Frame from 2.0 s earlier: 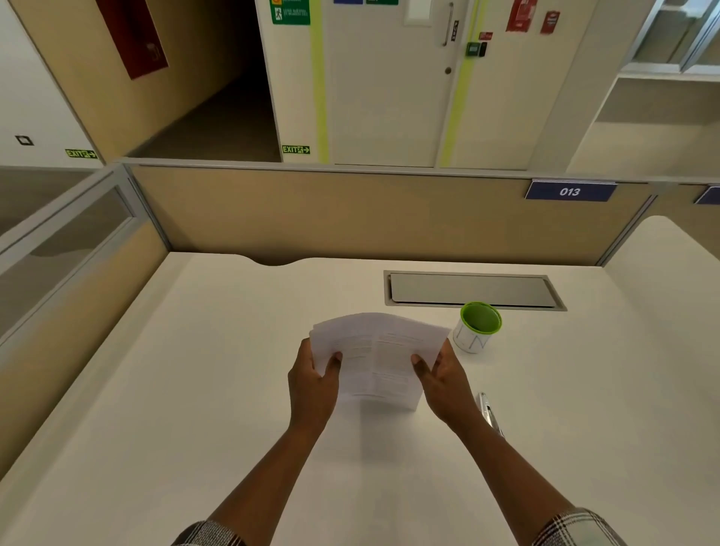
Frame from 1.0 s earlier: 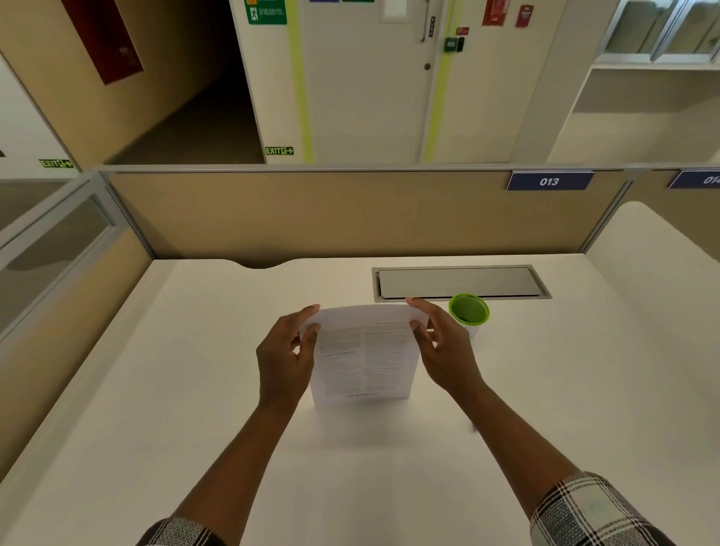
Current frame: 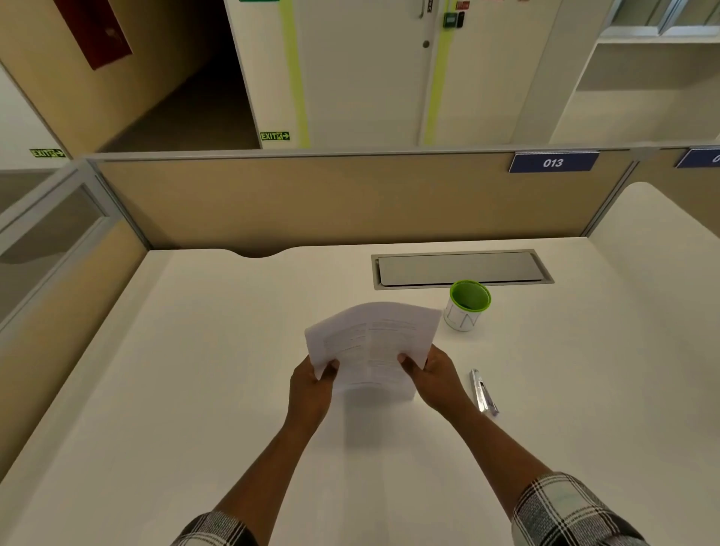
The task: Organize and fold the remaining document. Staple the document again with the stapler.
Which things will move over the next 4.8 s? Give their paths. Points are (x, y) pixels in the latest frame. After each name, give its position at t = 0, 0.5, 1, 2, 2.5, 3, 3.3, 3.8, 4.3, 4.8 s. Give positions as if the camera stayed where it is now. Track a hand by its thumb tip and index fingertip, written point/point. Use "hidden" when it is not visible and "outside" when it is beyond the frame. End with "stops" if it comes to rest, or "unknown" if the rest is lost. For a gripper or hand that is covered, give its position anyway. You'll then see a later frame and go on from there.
printed paper document: (372, 350) (368, 354) (366, 359) (369, 341) (368, 349) (370, 362) (378, 370) (376, 373) (358, 381) (356, 384)
small blue and silver stapler: (484, 393) (484, 393) (484, 393) (484, 393) (484, 393) (484, 393) (484, 393) (484, 393) (484, 393) (475, 372)
left hand: (335, 360)/(340, 354) (333, 348)/(316, 327) (311, 328)/(312, 313) (328, 341)/(326, 345) (323, 354)/(320, 341) (328, 344)/(329, 334) (344, 349)/(345, 342) (344, 351)/(343, 343) (336, 353)/(335, 344) (338, 353)/(338, 347)
right hand: (402, 354)/(401, 341) (406, 339)/(419, 318) (425, 312)/(416, 300) (401, 336)/(399, 331) (401, 343)/(400, 329) (403, 339)/(402, 329) (408, 345)/(405, 337) (406, 352)/(403, 343) (482, 374)/(483, 366) (480, 395)/(485, 378)

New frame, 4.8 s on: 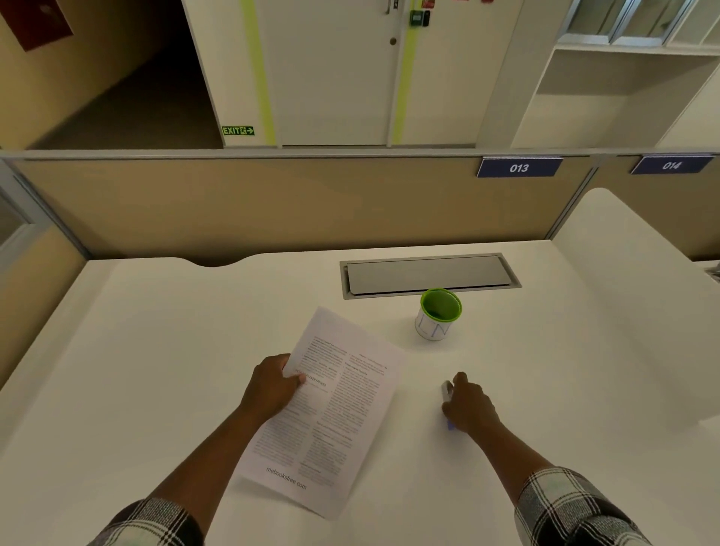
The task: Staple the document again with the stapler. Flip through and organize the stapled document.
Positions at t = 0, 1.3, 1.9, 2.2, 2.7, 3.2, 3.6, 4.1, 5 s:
printed paper document: (323, 408) (319, 428) (321, 426) (324, 426) (323, 428) (322, 431) (322, 429) (326, 417) (339, 408)
small blue and silver stapler: (449, 404) (391, 362) (354, 345) (351, 347) (353, 352) (359, 354) (369, 352) (438, 387) hidden
left hand: (303, 375)/(303, 367) (299, 387)/(304, 385) (300, 387)/(299, 395) (304, 384)/(302, 392) (305, 384)/(303, 391) (304, 384)/(301, 391) (302, 387)/(300, 395) (296, 390)/(297, 379) (305, 391)/(305, 382)
right hand: (453, 410)/(457, 391) (390, 356)/(392, 350) (358, 342)/(362, 338) (353, 344)/(356, 336) (357, 348)/(358, 337) (365, 349)/(364, 342) (369, 354)/(371, 344) (430, 383)/(448, 399) (409, 362)/(405, 379)

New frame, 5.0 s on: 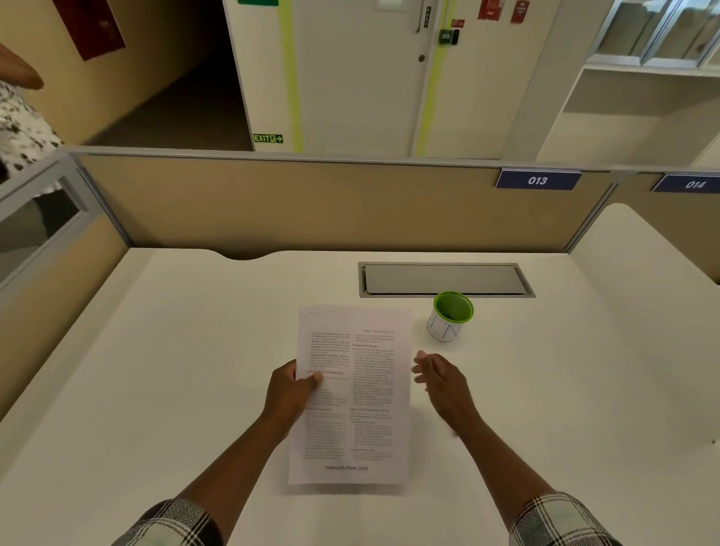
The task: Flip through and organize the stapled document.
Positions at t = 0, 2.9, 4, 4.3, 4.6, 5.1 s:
printed paper document: (351, 392) (357, 374) (361, 358) (364, 369) (362, 361) (323, 308)
left hand: (321, 374)/(321, 365) (311, 337)/(319, 352) (313, 358)/(317, 345) (317, 383)/(324, 363) (315, 390)/(323, 377) (278, 330)/(282, 332)
right hand: (420, 354)/(415, 371) (392, 365)/(394, 341) (399, 360)/(402, 347) (401, 378)/(400, 369) (401, 389)/(399, 374) (370, 330)/(366, 339)

